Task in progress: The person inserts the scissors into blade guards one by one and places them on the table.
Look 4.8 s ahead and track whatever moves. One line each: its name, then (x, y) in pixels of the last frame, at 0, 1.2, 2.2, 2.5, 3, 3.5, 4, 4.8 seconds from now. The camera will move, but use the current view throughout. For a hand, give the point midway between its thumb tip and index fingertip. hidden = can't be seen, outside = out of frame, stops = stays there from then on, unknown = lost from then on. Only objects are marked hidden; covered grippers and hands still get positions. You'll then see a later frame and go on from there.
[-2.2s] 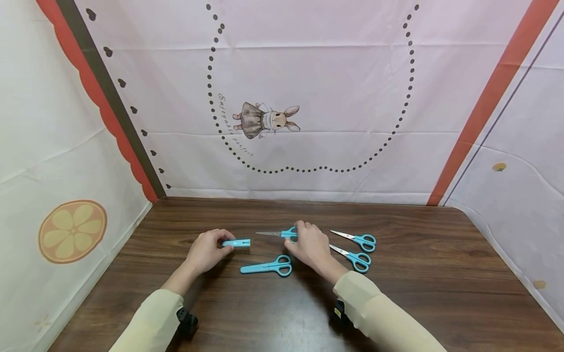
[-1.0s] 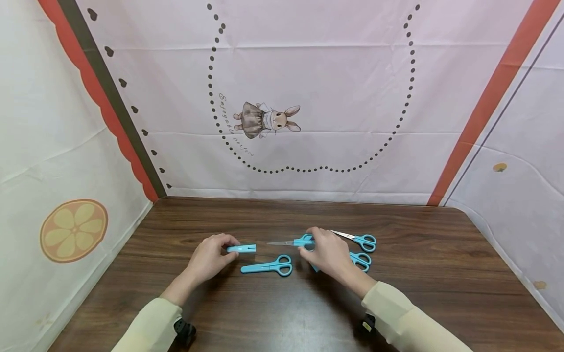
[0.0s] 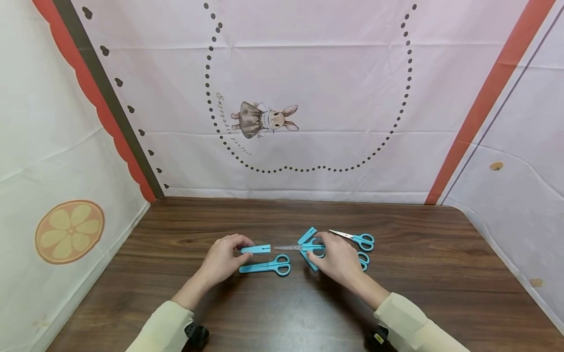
blue blade guard: (256, 249) (264, 252) (270, 253) (272, 253) (274, 253) (275, 253) stops
left hand: (249, 252) (257, 255) (264, 256) stops

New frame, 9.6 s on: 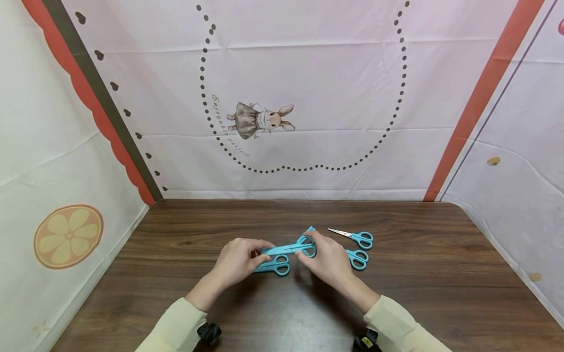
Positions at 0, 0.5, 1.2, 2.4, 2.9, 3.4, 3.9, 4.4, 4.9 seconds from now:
blue blade guard: (277, 250) (274, 250) (266, 251) (260, 244) (259, 243) (257, 241) (257, 237) (254, 237) (252, 237)
blue-handled scissors: (294, 247) (292, 248) (283, 250) (278, 242) (276, 240) (274, 238) (273, 235) (270, 236) (268, 237)
left hand: (269, 255) (265, 255) (256, 255) (250, 248) (248, 247) (246, 245) (245, 241) (242, 240) (240, 239)
right hand: (297, 244) (294, 246) (288, 249) (282, 241) (280, 240) (277, 237) (275, 235) (272, 236) (270, 236)

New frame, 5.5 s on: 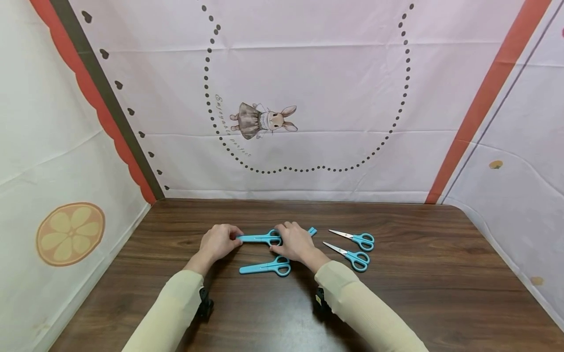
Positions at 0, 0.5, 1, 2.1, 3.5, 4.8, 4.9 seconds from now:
left hand: (239, 241) (238, 243) (238, 243) (238, 242) (248, 241) (275, 249) (278, 249)
right hand: (269, 239) (269, 240) (269, 241) (272, 238) (279, 242) (314, 250) (318, 250)

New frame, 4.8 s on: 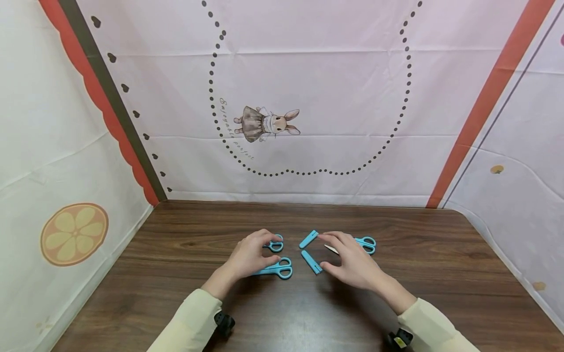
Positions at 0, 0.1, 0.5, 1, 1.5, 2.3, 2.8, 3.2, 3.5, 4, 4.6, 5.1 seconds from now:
blue-handled scissors: (332, 248) (332, 248) (332, 248) (332, 248) (332, 248) (332, 248) (332, 248) (332, 248) (356, 255) stops
left hand: (277, 251) (280, 251) (289, 254) (298, 256) (304, 258) stops
right hand: (316, 252) (320, 252) (332, 251) (345, 249) (355, 251) (357, 260) (356, 263) stops

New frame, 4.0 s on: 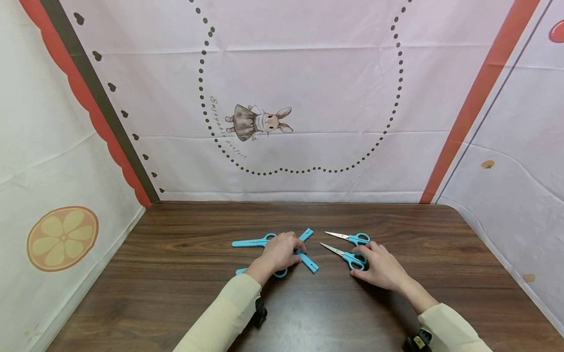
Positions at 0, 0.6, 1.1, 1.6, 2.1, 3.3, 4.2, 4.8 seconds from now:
blue blade guard: (308, 261) (307, 259) (307, 258) (306, 256) (302, 253) (283, 248) (274, 248) (270, 248)
blue-handled scissors: (345, 255) (345, 257) (344, 257) (342, 260) (344, 261) (338, 256) (330, 261) (319, 259)
left hand: (300, 258) (299, 256) (299, 256) (298, 255) (294, 253) (275, 249) (264, 249) (261, 250)
right hand: (349, 264) (350, 262) (349, 264) (348, 265) (348, 264) (341, 260) (332, 263) (324, 262)

